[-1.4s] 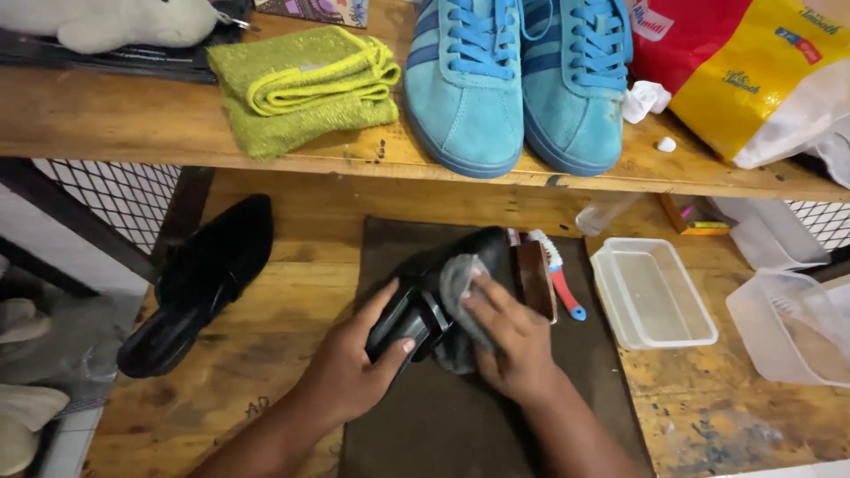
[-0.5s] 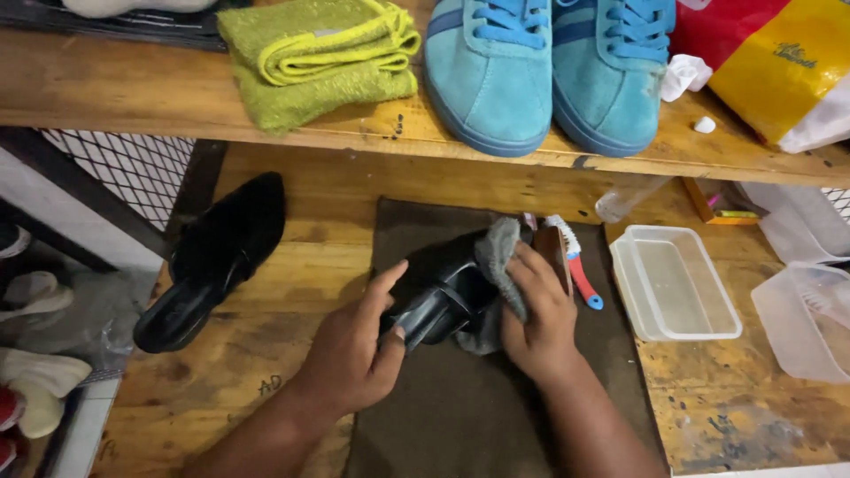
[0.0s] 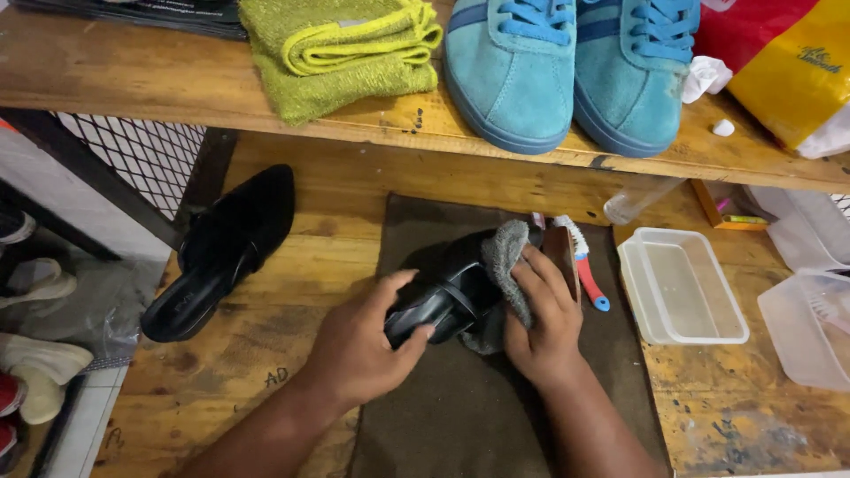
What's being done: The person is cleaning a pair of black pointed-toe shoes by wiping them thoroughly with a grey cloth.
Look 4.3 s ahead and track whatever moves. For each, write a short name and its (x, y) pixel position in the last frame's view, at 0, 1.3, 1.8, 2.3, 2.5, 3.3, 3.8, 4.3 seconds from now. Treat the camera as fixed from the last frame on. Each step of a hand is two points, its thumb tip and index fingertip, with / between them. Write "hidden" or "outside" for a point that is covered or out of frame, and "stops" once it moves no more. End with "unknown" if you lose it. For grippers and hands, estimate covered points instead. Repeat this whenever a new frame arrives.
black pointed-toe mule shoe: (454, 292) (452, 290) (461, 282) (477, 284) (469, 281) (484, 288) (482, 295) (453, 311)
grey cloth: (506, 276) (503, 279) (536, 270) (556, 266) (551, 268) (554, 265) (524, 272) (462, 280)
left hand: (418, 334)/(412, 271) (421, 324)/(398, 314) (394, 330)/(405, 306) (415, 326)/(434, 306) (401, 318)/(428, 299) (408, 335)/(426, 323) (418, 332)/(437, 323) (416, 335)/(432, 327)
right hand: (514, 302)/(515, 267) (504, 296)/(512, 269) (524, 290)/(556, 242) (541, 289)/(570, 248) (539, 291)/(572, 251) (540, 282)/(561, 250) (525, 299)/(526, 253) (479, 334)/(466, 289)

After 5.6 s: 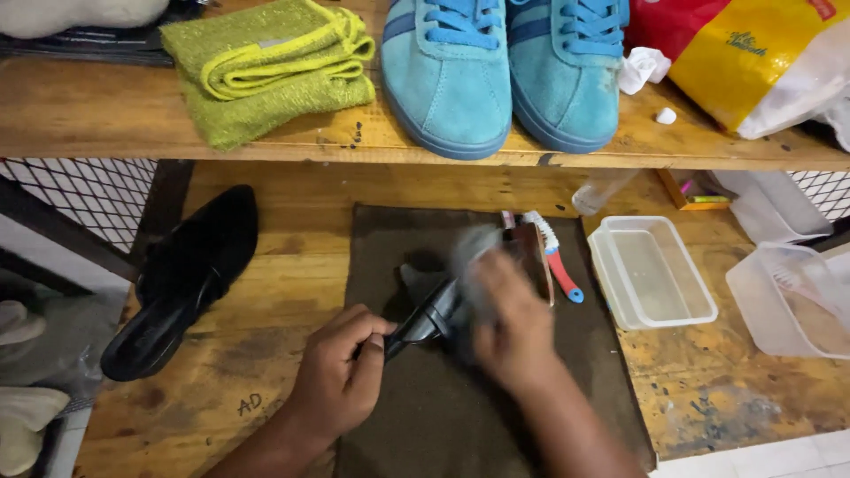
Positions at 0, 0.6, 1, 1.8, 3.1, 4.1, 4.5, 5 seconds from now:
black pointed-toe mule shoe: (438, 308) (429, 314) (436, 306) (435, 306) (414, 281) (424, 303) (421, 300) (425, 308)
grey cloth: (467, 276) (457, 283) (471, 286) (507, 284) (424, 315) (480, 289) (469, 295) (497, 286)
left hand: (377, 342)/(397, 340) (374, 341)/(387, 348) (365, 339)/(381, 342) (359, 339)/(386, 334) (352, 316)/(385, 321) (369, 329)/(403, 340) stops
right hand: (482, 314)/(472, 272) (482, 315)/(469, 278) (490, 324)/(476, 273) (521, 284)/(535, 242) (449, 343)/(437, 306) (491, 309)/(497, 268) (483, 319)/(484, 280) (508, 300)/(521, 259)

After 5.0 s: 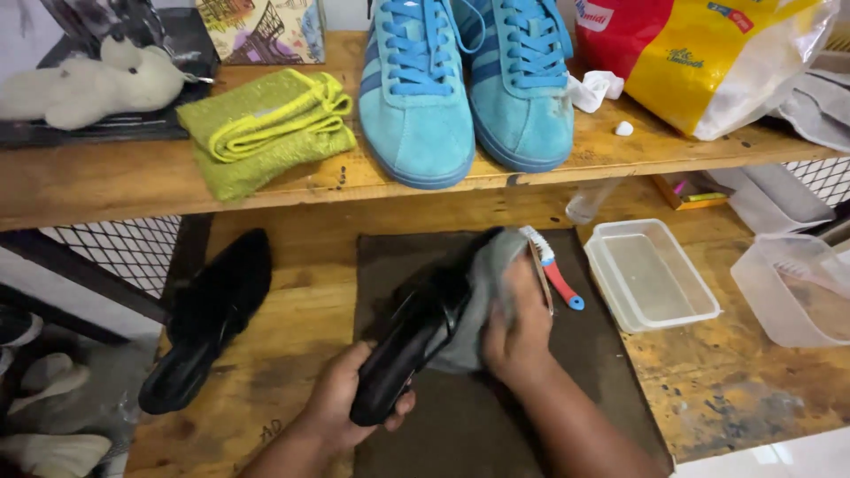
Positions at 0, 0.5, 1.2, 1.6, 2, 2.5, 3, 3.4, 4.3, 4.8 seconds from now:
black pointed-toe mule shoe: (422, 321) (416, 304) (436, 319) (421, 339) (425, 329) (429, 333) (431, 328) (429, 337) (430, 336) (436, 331)
grey cloth: (483, 295) (445, 314) (486, 291) (450, 307) (462, 312) (463, 310) (462, 310) (458, 312) (458, 311) (468, 310)
left hand: (369, 342)/(405, 355) (361, 337)/(397, 346) (380, 369)/(394, 374) (382, 370)/(391, 373) (382, 370)/(395, 368) (386, 370)/(397, 371) stops
right hand: (495, 306)/(501, 268) (472, 328)/(462, 293) (499, 297)/(500, 258) (469, 304)/(459, 268) (480, 295)/(477, 249) (482, 295)/(471, 249) (481, 293)/(471, 249) (482, 294)/(466, 250) (477, 297)/(465, 252) (489, 295)/(485, 246)

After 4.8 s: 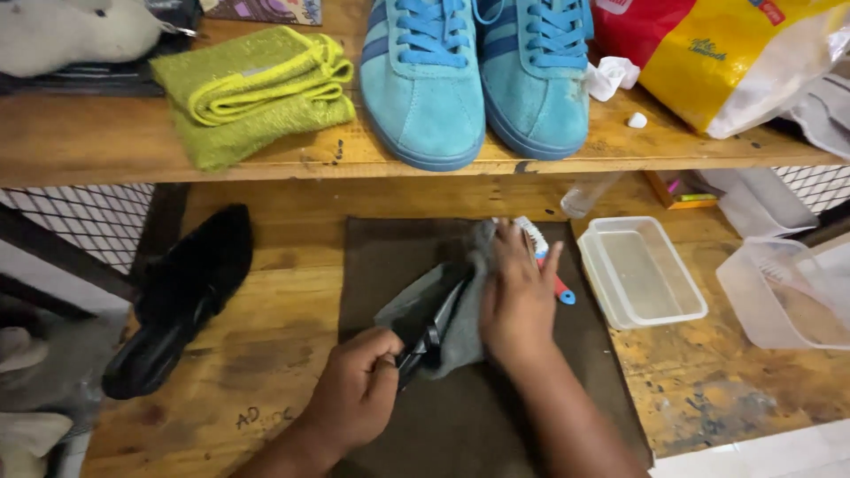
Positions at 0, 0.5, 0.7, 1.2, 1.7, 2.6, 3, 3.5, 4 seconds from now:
black pointed-toe mule shoe: (433, 327) (413, 344) (393, 362) (436, 316) (411, 313) (416, 319) (427, 324) (423, 326) (411, 334)
grey cloth: (466, 305) (438, 315) (401, 336) (480, 302) (461, 297) (459, 303) (501, 287) (488, 287) (455, 283)
left hand: (383, 368)/(396, 369) (380, 365)/(392, 366) (377, 366)/(392, 364) (369, 364)/(383, 369) (355, 357)/(382, 356) (355, 365)/(375, 364) (351, 359)/(378, 370) (368, 344)/(403, 354) (370, 344)/(404, 352)
right hand: (489, 290)/(488, 240) (451, 308)/(443, 261) (424, 328)/(407, 282) (510, 269)/(508, 225) (475, 290)/(494, 237) (471, 301)/(480, 249) (516, 271)/(521, 224) (501, 283)/(498, 235) (479, 293)/(468, 250)

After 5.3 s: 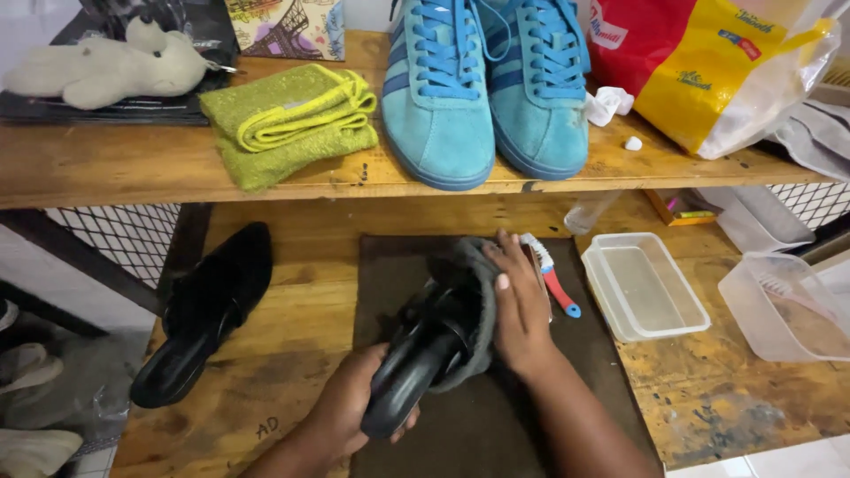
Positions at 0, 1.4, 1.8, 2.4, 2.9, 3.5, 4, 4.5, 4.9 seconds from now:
black pointed-toe mule shoe: (428, 343) (454, 339) (420, 375) (452, 341) (431, 315) (446, 324) (456, 341) (415, 406) (451, 355)
grey cloth: (481, 300) (496, 315) (518, 308) (507, 309) (485, 287) (491, 292) (506, 312) (495, 314) (483, 340)
left hand: (390, 351)/(416, 367) (392, 383)/(401, 393) (398, 381)/(407, 391) (386, 378)/(401, 389) (381, 354)/(416, 357) (399, 360)/(435, 363) (397, 388)/(421, 392) (401, 385)/(417, 388) (407, 385)/(418, 396)
right hand: (497, 281)/(486, 250) (514, 278)/(499, 256) (437, 349)/(424, 314) (532, 280)/(511, 253) (476, 324)/(501, 263) (488, 305)/(516, 253) (518, 275)/(505, 242) (419, 371)/(402, 334) (490, 294)/(480, 266)

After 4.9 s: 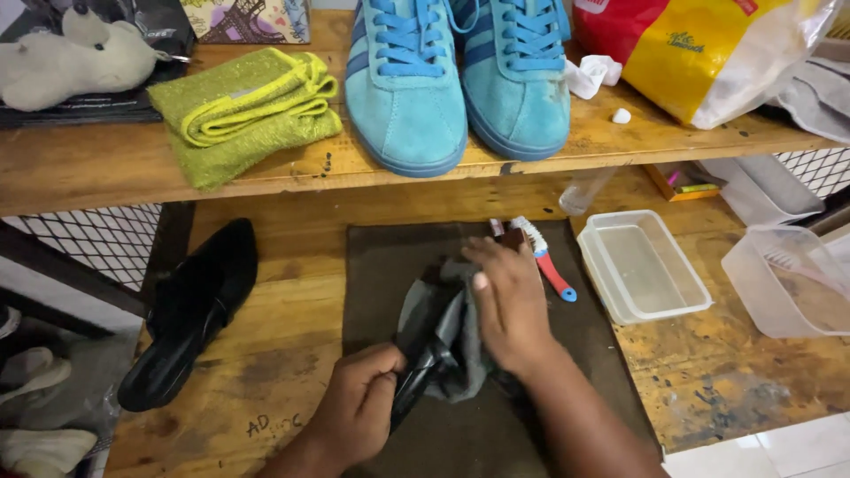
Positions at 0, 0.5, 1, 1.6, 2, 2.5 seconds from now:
black pointed-toe mule shoe: (433, 348) (431, 342) (410, 378) (440, 333) (430, 307) (434, 331)
grey cloth: (465, 332) (464, 320) (433, 340) (492, 307) (510, 299) (513, 245)
left hand: (389, 380)/(400, 392) (385, 382)/(397, 388) (387, 387)/(396, 395) (369, 383)/(383, 390) (354, 367)/(380, 355) (367, 380)/(383, 386)
right hand: (471, 284)/(461, 255) (473, 285)/(459, 254) (436, 332)/(420, 292) (534, 256)/(503, 239) (575, 251)/(556, 234) (515, 284)/(529, 236)

